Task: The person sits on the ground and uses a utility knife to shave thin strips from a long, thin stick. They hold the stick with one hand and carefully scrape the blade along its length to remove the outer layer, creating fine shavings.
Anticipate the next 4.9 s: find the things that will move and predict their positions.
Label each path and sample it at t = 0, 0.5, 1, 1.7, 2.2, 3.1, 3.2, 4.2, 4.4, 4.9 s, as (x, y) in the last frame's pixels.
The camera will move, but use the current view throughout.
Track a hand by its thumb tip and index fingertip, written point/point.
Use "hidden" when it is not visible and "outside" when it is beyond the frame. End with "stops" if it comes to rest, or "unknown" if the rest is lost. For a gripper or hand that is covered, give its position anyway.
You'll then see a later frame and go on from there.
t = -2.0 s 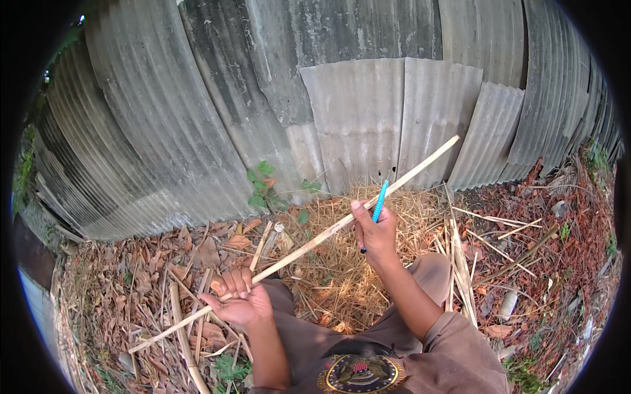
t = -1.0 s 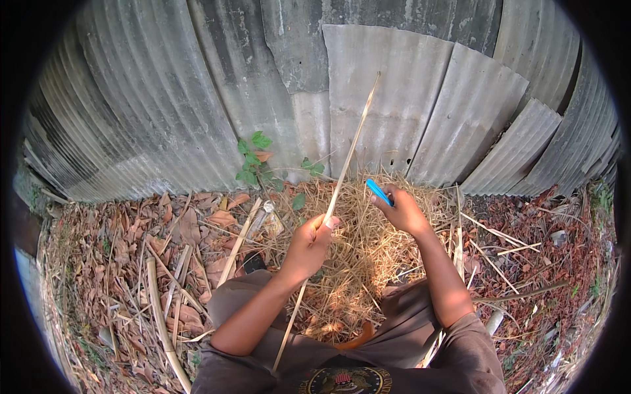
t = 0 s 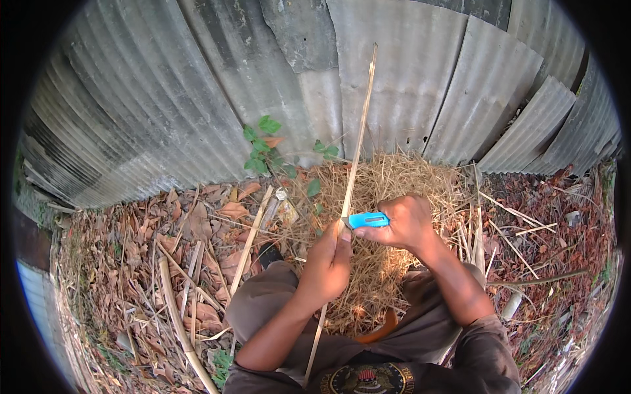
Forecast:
long thin bamboo stick: (347, 204) (346, 209) (355, 214) (368, 231) (369, 254) (347, 206) (348, 193) (317, 190) (317, 190) (321, 195)
blue utility knife: (371, 220) (368, 214) (382, 184) (399, 182) (410, 165) (442, 167) (435, 187) (385, 163) (388, 160) (387, 165)
left hand: (347, 235)/(353, 232) (345, 242)/(345, 230) (354, 255)/(355, 241) (353, 299)/(358, 288) (352, 347)/(352, 330) (342, 235)/(355, 234) (344, 218)/(358, 218) (317, 203)/(337, 201) (318, 206)/(338, 203) (321, 210)/(341, 207)
right hand: (356, 235)/(390, 224) (357, 233)/(388, 212) (371, 197)/(402, 190) (389, 197)/(413, 183) (399, 172)/(423, 175) (444, 161)/(439, 171) (438, 175)/(435, 183) (399, 178)/(384, 163) (402, 174)/(389, 161) (389, 195)/(382, 163)

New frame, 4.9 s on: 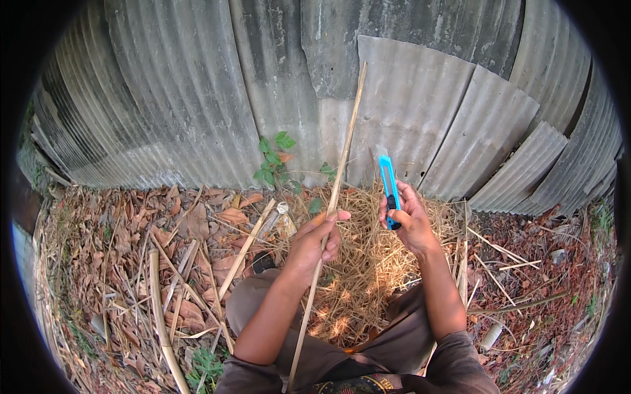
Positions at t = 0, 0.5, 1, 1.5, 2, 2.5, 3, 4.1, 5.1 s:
long thin bamboo stick: (333, 204) (335, 209) (344, 215) (359, 237) (344, 227) (347, 236) (380, 260) (338, 241) (346, 252)
blue utility knife: (389, 187) (370, 206) (365, 224) (387, 200) (361, 234) (367, 219) (430, 183) (358, 247) (374, 219)
left hand: (331, 216)/(348, 216) (336, 220)/(349, 223) (345, 236)/(355, 239) (360, 260)/(368, 259) (340, 259)/(344, 252) (349, 266)/(353, 262) (357, 311)/(363, 301) (338, 269)/(339, 253) (346, 280)/(347, 264)
right hand: (389, 212)/(385, 185) (365, 214)/(370, 219) (350, 232)/(378, 230) (372, 203)/(394, 208) (348, 244)/(373, 239) (360, 218)/(382, 221) (422, 178)/(433, 200) (344, 259)/(372, 251) (360, 227)/(385, 224)

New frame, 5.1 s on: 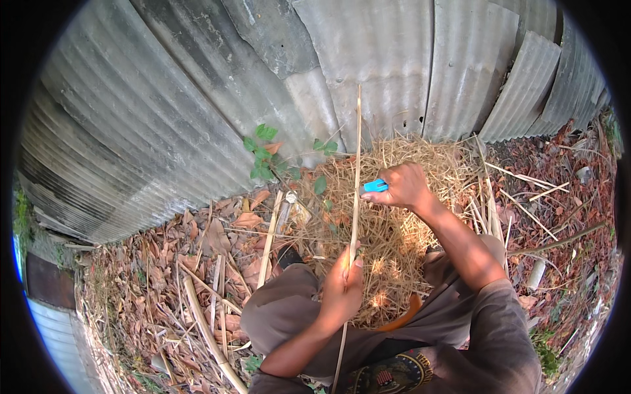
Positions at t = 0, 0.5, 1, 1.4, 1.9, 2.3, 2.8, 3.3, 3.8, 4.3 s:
long thin bamboo stick: (354, 231) (369, 235) (381, 254) (335, 256) (362, 251) (385, 259) (341, 266) (358, 230) (375, 203) (397, 197)
blue utility knife: (377, 186) (393, 165) (446, 128) (382, 204) (388, 199) (410, 147) (465, 125) (399, 192) (396, 220) (408, 200)
left hand: (360, 263)/(359, 244) (370, 281)/(370, 262) (355, 342)/(355, 323) (341, 324)/(337, 303) (361, 334)/(347, 313) (374, 348)/(368, 327) (342, 366)/(346, 352) (357, 281)/(359, 265) (373, 245)/(379, 230) (393, 256)/(391, 236)
right hand: (363, 200)/(392, 188) (383, 174)/(405, 167) (435, 119)/(446, 139) (368, 216)/(391, 204) (376, 213)/(401, 202) (391, 166)/(411, 166) (455, 112)/(464, 140) (388, 203)/(408, 197) (384, 240)/(410, 220) (395, 224)/(425, 200)

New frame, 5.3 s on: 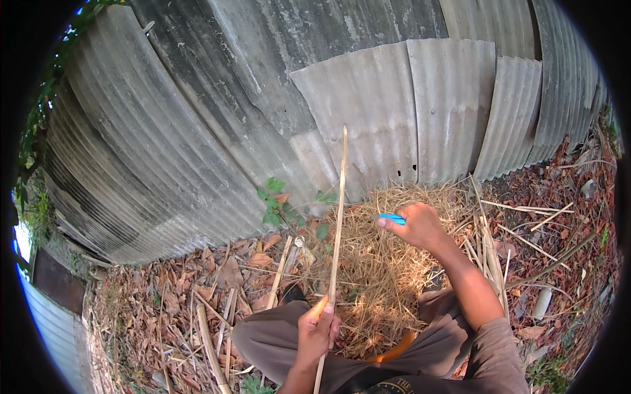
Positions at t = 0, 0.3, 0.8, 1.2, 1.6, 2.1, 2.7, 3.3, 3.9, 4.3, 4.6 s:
long thin bamboo stick: (335, 258) (352, 233) (377, 241) (388, 267) (349, 300) (344, 253) (358, 267) (421, 304) (344, 251) (351, 249) (368, 265)
blue utility knife: (393, 219) (370, 243) (401, 199) (423, 181) (447, 176) (363, 263) (377, 237) (453, 171) (363, 260) (369, 257) (391, 214)
left hand: (329, 307)/(336, 293) (346, 277)/(353, 262) (362, 320)/(366, 309) (356, 364)/(363, 358) (333, 364)/(337, 353) (343, 306)/(346, 298) (354, 322)/(354, 312) (356, 382)/(360, 367) (340, 313)/(340, 300) (346, 314)/(341, 295) (358, 324)/(358, 310)
right hand: (381, 223)/(408, 229) (357, 255)/(381, 246) (382, 216)/(405, 209) (407, 186)/(428, 190) (432, 167)/(450, 191) (352, 279)/(378, 264) (367, 254)/(392, 232) (443, 162)/(452, 186) (355, 278)/(383, 259) (359, 275)/(383, 249) (378, 225)/(404, 217)

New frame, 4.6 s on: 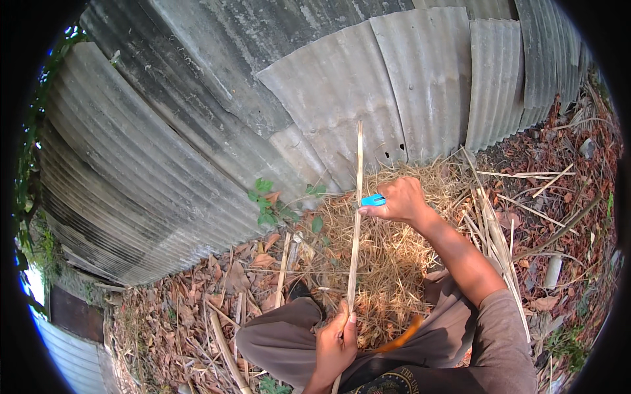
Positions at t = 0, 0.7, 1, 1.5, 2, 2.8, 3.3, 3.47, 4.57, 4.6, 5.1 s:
long thin bamboo stick: (355, 256) (358, 273) (336, 249) (355, 252) (340, 271) (370, 274) (341, 272) (336, 261) (352, 246) (356, 246) (419, 268)
blue utility knife: (374, 201) (431, 157) (362, 221) (374, 206) (409, 173) (402, 166) (418, 161) (377, 210) (374, 208) (378, 201) (467, 133)
left hand: (351, 318)/(350, 303) (345, 354)/(347, 351) (337, 323)/(338, 315) (353, 342)/(352, 331) (332, 357)/(337, 349) (350, 368)/(353, 352) (329, 361)/(334, 352) (331, 337)/(332, 323) (356, 311)/(358, 300) (358, 313)/(361, 302) (367, 368)/(371, 366)
right hand: (360, 214)/(388, 202) (416, 148)/(436, 169) (352, 231)/(379, 223) (364, 220)/(387, 201) (394, 173)/(416, 186) (389, 176)/(411, 169) (403, 159)/(429, 177) (361, 224)/(391, 216) (360, 227)/(391, 206) (361, 220)/(392, 202) (455, 123)/(467, 149)

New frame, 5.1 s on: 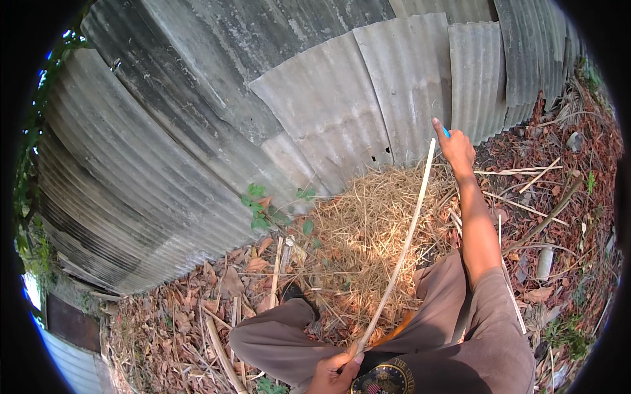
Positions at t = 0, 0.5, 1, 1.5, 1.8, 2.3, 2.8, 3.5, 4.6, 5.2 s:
long thin bamboo stick: (402, 258) (324, 232) (334, 226) (376, 240) (323, 246) (327, 213) (383, 251) (333, 214) (313, 238) (340, 234)
blue utility knife: (445, 132) (343, 237) (352, 226) (405, 138) (400, 158) (347, 217) (411, 134) (351, 222) (352, 220) (360, 191)
left hand: (358, 356)/(362, 355) (328, 295)/(325, 280) (335, 311)/(335, 298) (335, 358)/(337, 345) (320, 331)/(326, 322) (328, 291)/(333, 281) (340, 358)/(348, 350) (329, 296)/(326, 275) (319, 310)/(318, 294) (342, 305)/(341, 291)
right hand: (433, 123)/(446, 147) (331, 258)/(361, 240) (341, 245)/(374, 220) (391, 135)/(412, 153) (384, 157)/(408, 173) (334, 231)/(364, 212) (396, 123)/(414, 148) (338, 242)/(365, 222) (337, 234)/(368, 223) (345, 204)/(374, 193)

